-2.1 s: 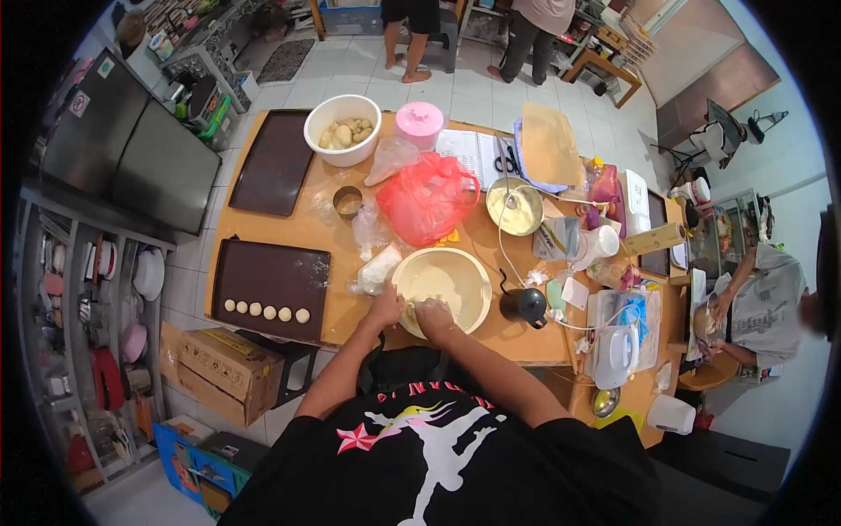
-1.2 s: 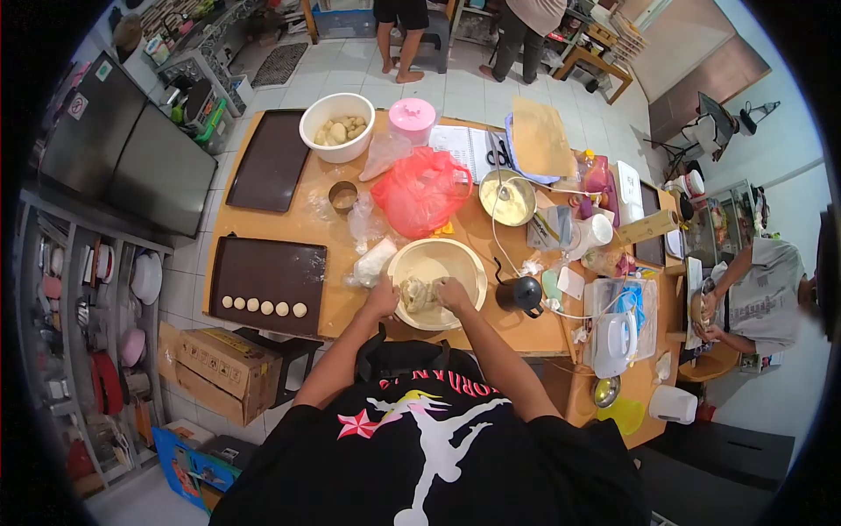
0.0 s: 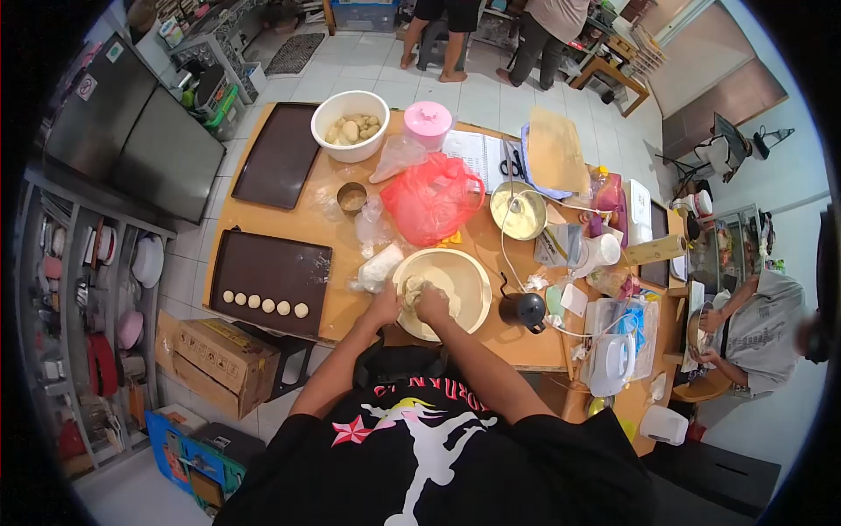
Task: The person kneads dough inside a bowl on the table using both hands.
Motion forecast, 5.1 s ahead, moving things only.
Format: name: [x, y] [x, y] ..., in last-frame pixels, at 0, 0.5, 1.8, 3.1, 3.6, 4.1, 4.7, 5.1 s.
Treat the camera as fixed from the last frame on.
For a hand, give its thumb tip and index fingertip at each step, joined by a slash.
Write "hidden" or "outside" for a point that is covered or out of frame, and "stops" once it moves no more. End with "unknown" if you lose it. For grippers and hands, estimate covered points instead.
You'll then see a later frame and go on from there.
lump of pale dough: [417, 292] [418, 294] [415, 304] [411, 299] [424, 302] [423, 305] [416, 311] [419, 297]
right hand: [419, 299]/[425, 294] [423, 278]/[424, 274] [419, 313]/[421, 309] [412, 297]/[418, 294] [433, 290]/[431, 295] [423, 302]/[424, 293] [422, 311]/[423, 308] [421, 304]/[429, 299]

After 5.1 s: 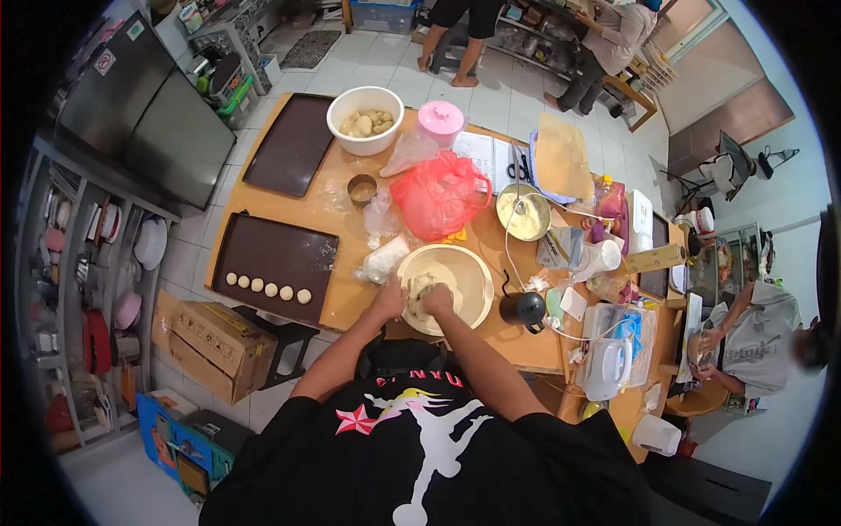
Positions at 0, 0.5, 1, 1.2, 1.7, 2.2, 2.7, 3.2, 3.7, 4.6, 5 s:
lump of pale dough: [422, 291] [429, 292] [425, 308] [427, 311] [422, 298] [428, 301] [425, 300] [418, 294] [421, 304] stops
right hand: [424, 297]/[431, 293] [445, 270]/[444, 267] [435, 311]/[438, 306] [442, 324]/[444, 318] [431, 307]/[435, 305] [446, 307]/[451, 307] [440, 305]/[441, 304] [418, 299]/[427, 297] [416, 306]/[409, 304] [430, 317]/[435, 314] [426, 308]/[428, 306]

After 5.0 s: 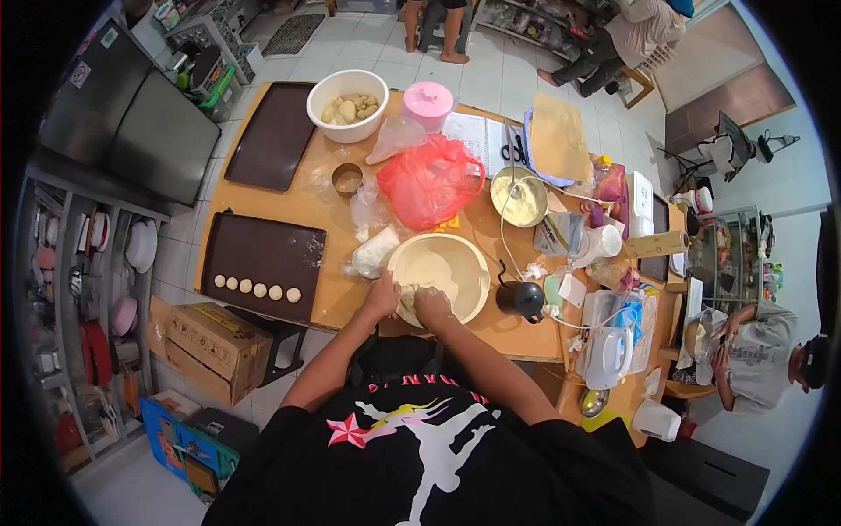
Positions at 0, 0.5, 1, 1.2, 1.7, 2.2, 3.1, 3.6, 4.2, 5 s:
right hand: [419, 302]/[421, 300] [420, 315]/[419, 306] [425, 292]/[427, 285] [421, 312]/[421, 301] [416, 301]/[419, 295] [413, 285]/[417, 284] [426, 310]/[426, 306] [419, 310]/[423, 307] [407, 307]/[412, 296] [409, 291]/[409, 283]

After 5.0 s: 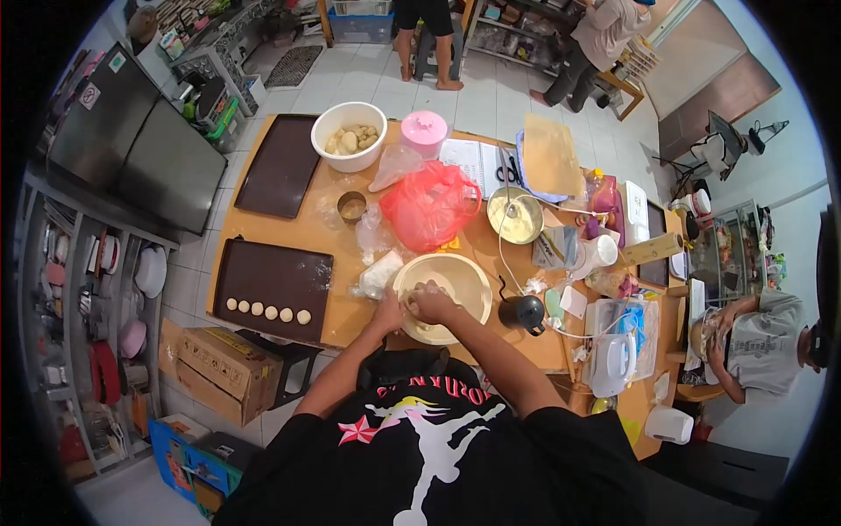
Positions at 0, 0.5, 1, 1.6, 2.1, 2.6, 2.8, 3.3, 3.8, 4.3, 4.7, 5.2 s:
lump of pale dough: [419, 301] [444, 322] [442, 308] [440, 308] [438, 325] [433, 325] [431, 322] [433, 321] [437, 322] [427, 325] [433, 306] [431, 308]
right hand: [413, 309]/[414, 302] [449, 325]/[449, 322] [442, 300]/[444, 295] [455, 281]/[456, 281] [438, 323]/[441, 319] [441, 325]/[444, 323] [442, 316]/[446, 314] [453, 313]/[448, 311] [434, 325]/[439, 317] [434, 328]/[436, 324] [429, 310]/[432, 309] [435, 293]/[437, 290]

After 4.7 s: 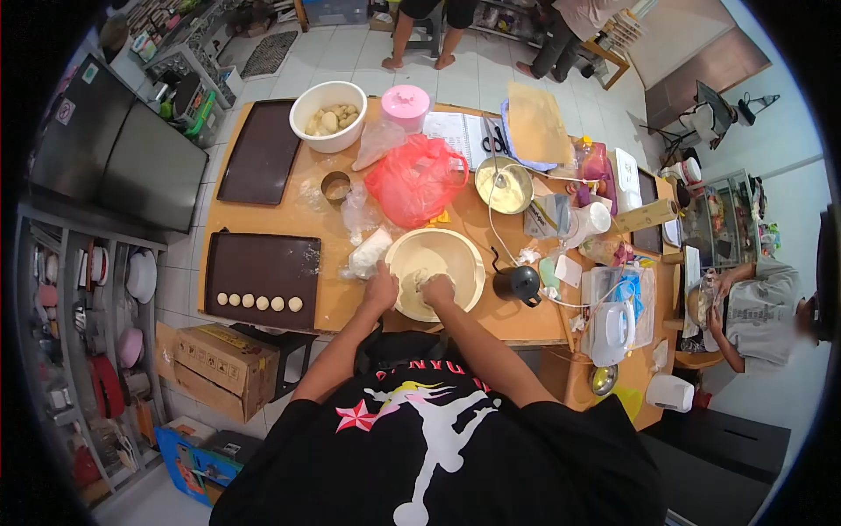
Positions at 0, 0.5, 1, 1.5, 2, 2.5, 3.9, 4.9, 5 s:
lump of pale dough: [426, 283] [424, 285] [444, 300] [441, 290] [437, 280] [431, 277] [420, 289] [427, 298] [420, 295]
right hand: [422, 286]/[425, 286] [427, 269]/[429, 266] [449, 302]/[448, 295] [450, 285]/[453, 286] [444, 289]/[445, 286] [438, 268]/[448, 265] [429, 296]/[425, 287] [440, 300]/[443, 294] [432, 292]/[435, 288]

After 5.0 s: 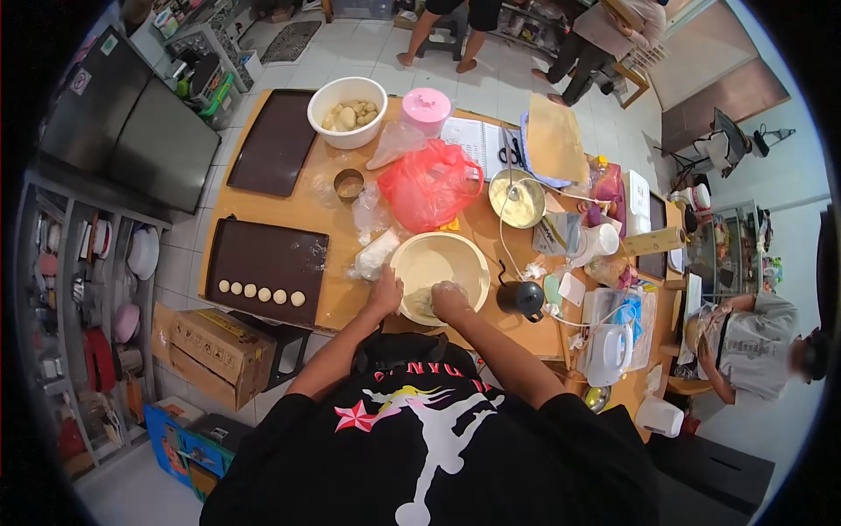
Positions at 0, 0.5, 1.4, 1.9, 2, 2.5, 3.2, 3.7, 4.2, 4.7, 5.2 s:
lump of pale dough: [424, 301] [426, 287] [430, 286] [445, 302] [445, 300] [446, 288] [447, 291] [443, 277] [452, 276] [456, 277] [455, 289]
right hand: [436, 299]/[439, 296] [433, 285]/[440, 286] [426, 295]/[421, 285] [455, 308]/[456, 304] [454, 301]/[455, 298] [451, 279]/[452, 275] [447, 308]/[450, 301] [445, 292]/[445, 276] [446, 282]/[454, 272] [449, 279]/[458, 267] [446, 300]/[451, 278]

